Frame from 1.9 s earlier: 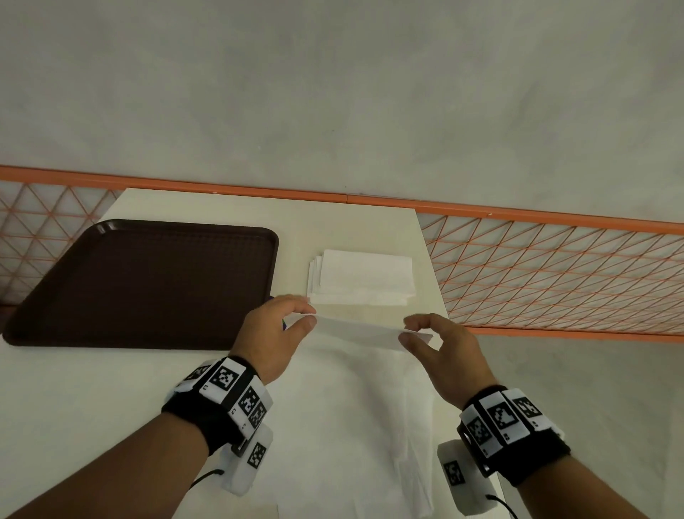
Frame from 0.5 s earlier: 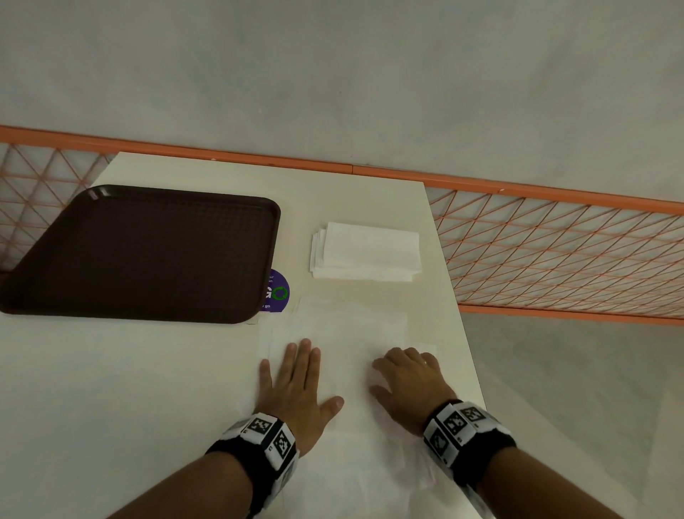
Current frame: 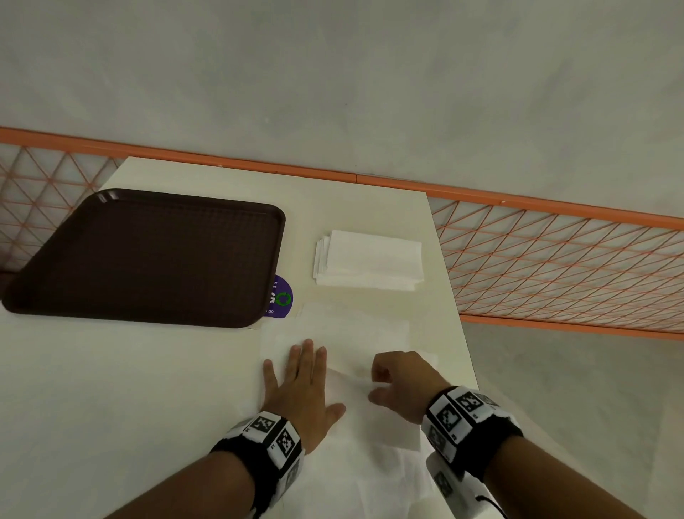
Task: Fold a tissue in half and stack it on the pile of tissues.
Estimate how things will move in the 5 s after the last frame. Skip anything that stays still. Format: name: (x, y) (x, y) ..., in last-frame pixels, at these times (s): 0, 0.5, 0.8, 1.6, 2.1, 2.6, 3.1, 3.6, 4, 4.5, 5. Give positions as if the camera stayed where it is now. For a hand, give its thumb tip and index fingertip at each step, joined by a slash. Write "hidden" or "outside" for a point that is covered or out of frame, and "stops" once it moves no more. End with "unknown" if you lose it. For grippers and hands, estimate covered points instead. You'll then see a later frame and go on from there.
white tissue: (353, 407) (380, 324) (389, 290) (374, 252) stops
white tissue: hidden hidden hidden (354, 372) (354, 372) (354, 372) (351, 369) (352, 367) (353, 367) (358, 366) (375, 344)
left hand: (343, 401)/(321, 347) (342, 337)/(339, 330) (315, 295)/(318, 303) (340, 369)/(340, 337) (340, 370)/(339, 338) (338, 373)/(338, 346) (338, 373)/(337, 345) (338, 373)/(336, 343) (336, 376)/(335, 340) (334, 316)/(319, 324) (326, 290)/(331, 294)
right hand: (369, 392)/(373, 384) (417, 335)/(414, 332) (428, 305)/(427, 305) (400, 265)/(404, 274) (360, 374)/(365, 355) (373, 365)/(393, 327) (375, 351)/(384, 339) (381, 337)/(391, 314) (390, 329)/(400, 339) (398, 321)/(396, 319) (415, 334)/(411, 334)

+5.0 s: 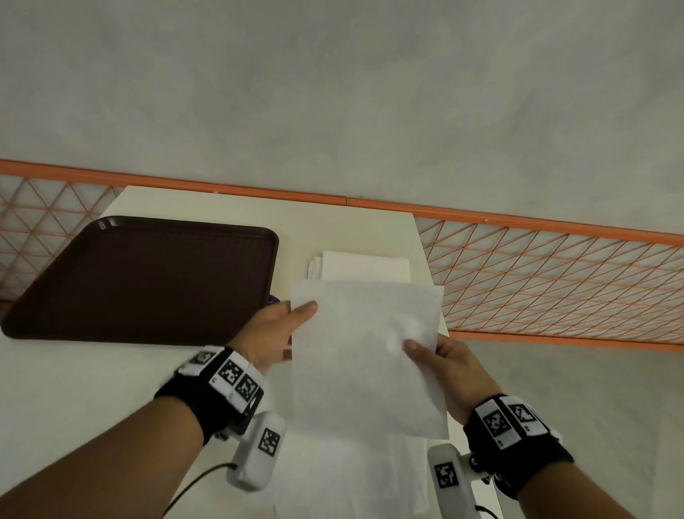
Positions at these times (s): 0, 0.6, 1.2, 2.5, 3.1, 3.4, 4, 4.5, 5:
white tissue: (367, 358) (355, 366) (361, 344) (346, 405) (347, 413) (363, 379) (387, 263) (360, 274) (363, 272)
left hand: (317, 306)/(323, 310) (321, 320)/(306, 301) (310, 316)/(311, 314) (330, 405)/(309, 363) (339, 399)/(334, 368) (341, 362)/(338, 356) (336, 365)/(330, 340) (334, 375)/(327, 344) (330, 361)/(329, 352)
right hand: (402, 346)/(399, 347) (399, 357)/(416, 317) (410, 347)/(413, 347) (367, 401)/(377, 373) (343, 402)/(338, 401) (396, 363)/(395, 363) (427, 254)/(428, 258) (390, 258)/(398, 263) (356, 334)/(361, 326)

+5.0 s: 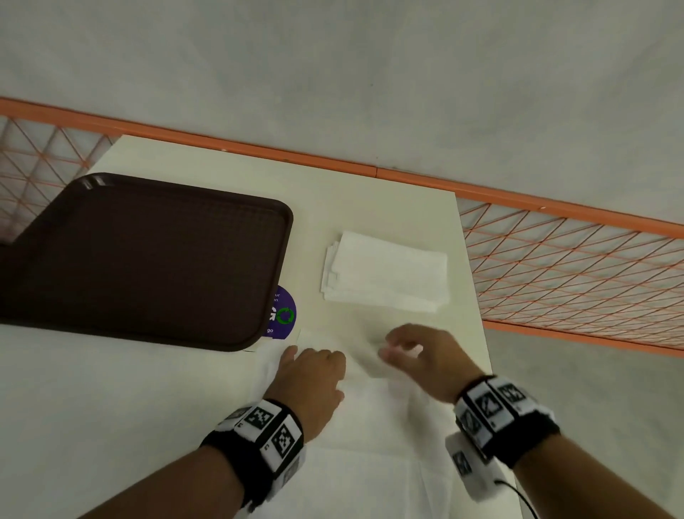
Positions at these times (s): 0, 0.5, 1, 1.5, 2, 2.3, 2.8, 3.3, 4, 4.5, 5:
white tissue: (358, 433) (356, 424) (360, 400) (374, 389) (379, 378) (370, 414) (349, 438) (348, 440) (372, 449) (413, 351) (404, 257)
left hand: (345, 382)/(344, 369) (338, 353)/(328, 335) (313, 351)/(302, 329) (330, 367)/(329, 342) (325, 350)/(329, 346) (317, 356)/(323, 353) (338, 416)/(339, 371) (341, 457)/(311, 385) (330, 431)/(330, 420) (316, 341)/(311, 351) (339, 410)/(334, 360)
right hand: (379, 353)/(386, 341) (399, 421)/(392, 412) (433, 383)/(433, 372) (434, 397)/(441, 373) (443, 391)/(448, 392) (439, 395)/(442, 402) (362, 428)/(368, 381) (362, 440)/(378, 398) (403, 426)/(398, 423) (459, 356)/(457, 360) (440, 264)/(441, 268)

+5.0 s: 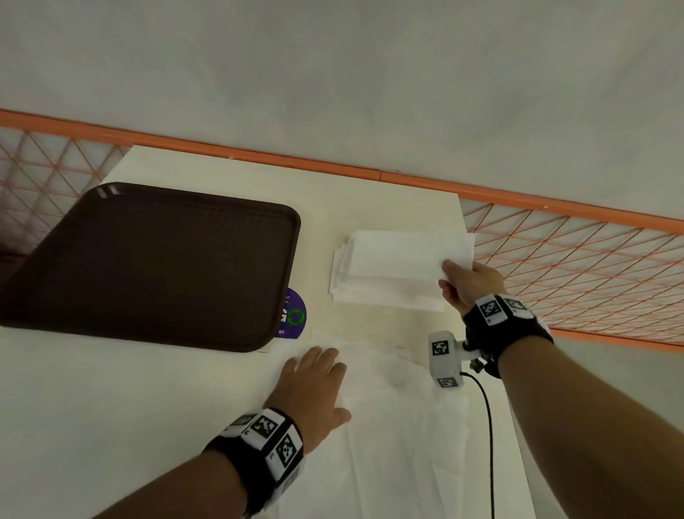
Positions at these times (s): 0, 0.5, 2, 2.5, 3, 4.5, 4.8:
white tissue: (410, 257) (395, 268) (405, 279) stops
white tissue: (385, 428) (385, 428) (370, 397) (378, 386) (392, 367) (363, 443) (375, 466)
left hand: (351, 406)/(344, 358) (350, 403)/(345, 356) (318, 357)/(308, 326) (325, 344)/(322, 313) (330, 332)/(333, 326) (338, 439)/(321, 384) (348, 428)/(343, 403)
right hand: (446, 263)/(447, 267) (428, 268)/(459, 268) (428, 388)/(433, 360) (431, 377)/(435, 355) (451, 369)/(456, 365) (384, 445)/(390, 415) (384, 457)/(380, 450)

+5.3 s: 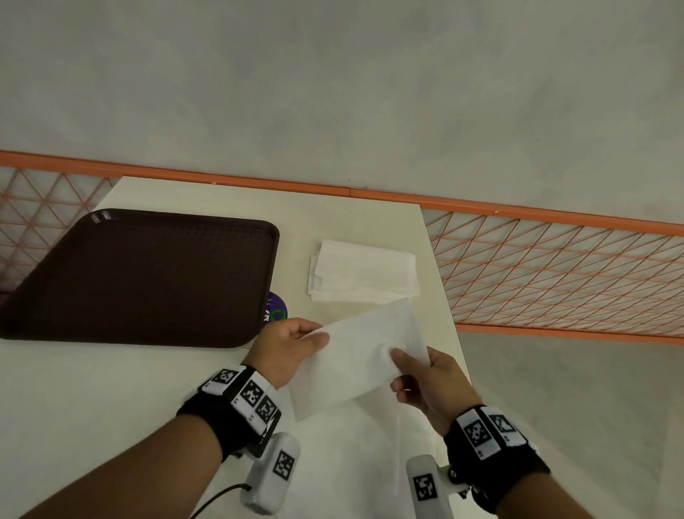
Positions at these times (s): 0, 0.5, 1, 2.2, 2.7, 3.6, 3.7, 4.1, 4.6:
white tissue: (357, 357) (389, 263) (367, 269) stops
white tissue: hidden (349, 401) (349, 401) (349, 401) (346, 403) (344, 432) (344, 433) (349, 420) (350, 395)
left hand: (325, 338)/(325, 334) (328, 361)/(323, 336) (329, 370)/(324, 339) (327, 402)/(319, 364) (325, 403)/(316, 363) (323, 399)/(321, 374) (323, 400)/(319, 374) (325, 401)/(318, 379) (339, 381)/(320, 317)
right hand: (392, 352)/(389, 357) (415, 277)/(415, 278) (390, 272)/(395, 279) (351, 387)/(360, 341) (366, 369)/(370, 352) (367, 436)/(374, 426) (365, 434)/(374, 412) (373, 417)/(400, 394) (367, 393)/(372, 388)

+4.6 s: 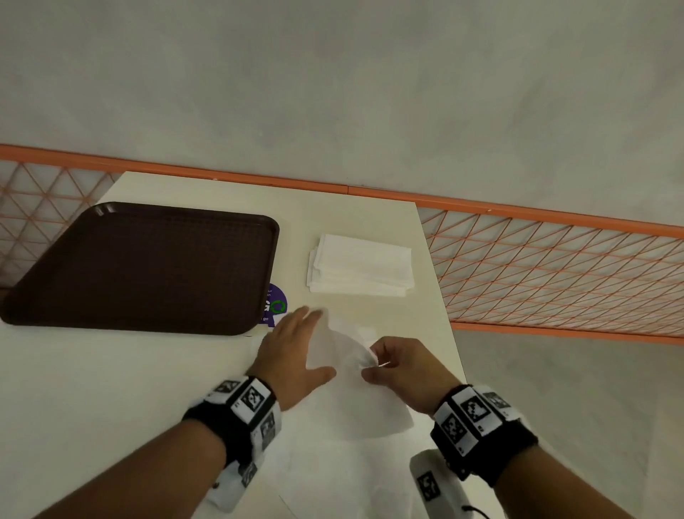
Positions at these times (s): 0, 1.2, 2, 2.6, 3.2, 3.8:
white tissue: (347, 380) (352, 345) (347, 416) (340, 411) (341, 409) (357, 352)
left hand: (337, 365)/(319, 305) (311, 325)/(313, 313) (305, 368)/(304, 368) (326, 413)/(305, 377) (327, 406)/(295, 380) (323, 329)/(323, 332)
right hand: (364, 376)/(369, 370) (400, 339)/(406, 328) (396, 385)/(395, 390) (351, 422)/(374, 377) (357, 412)/(360, 397) (394, 354)/(390, 350)

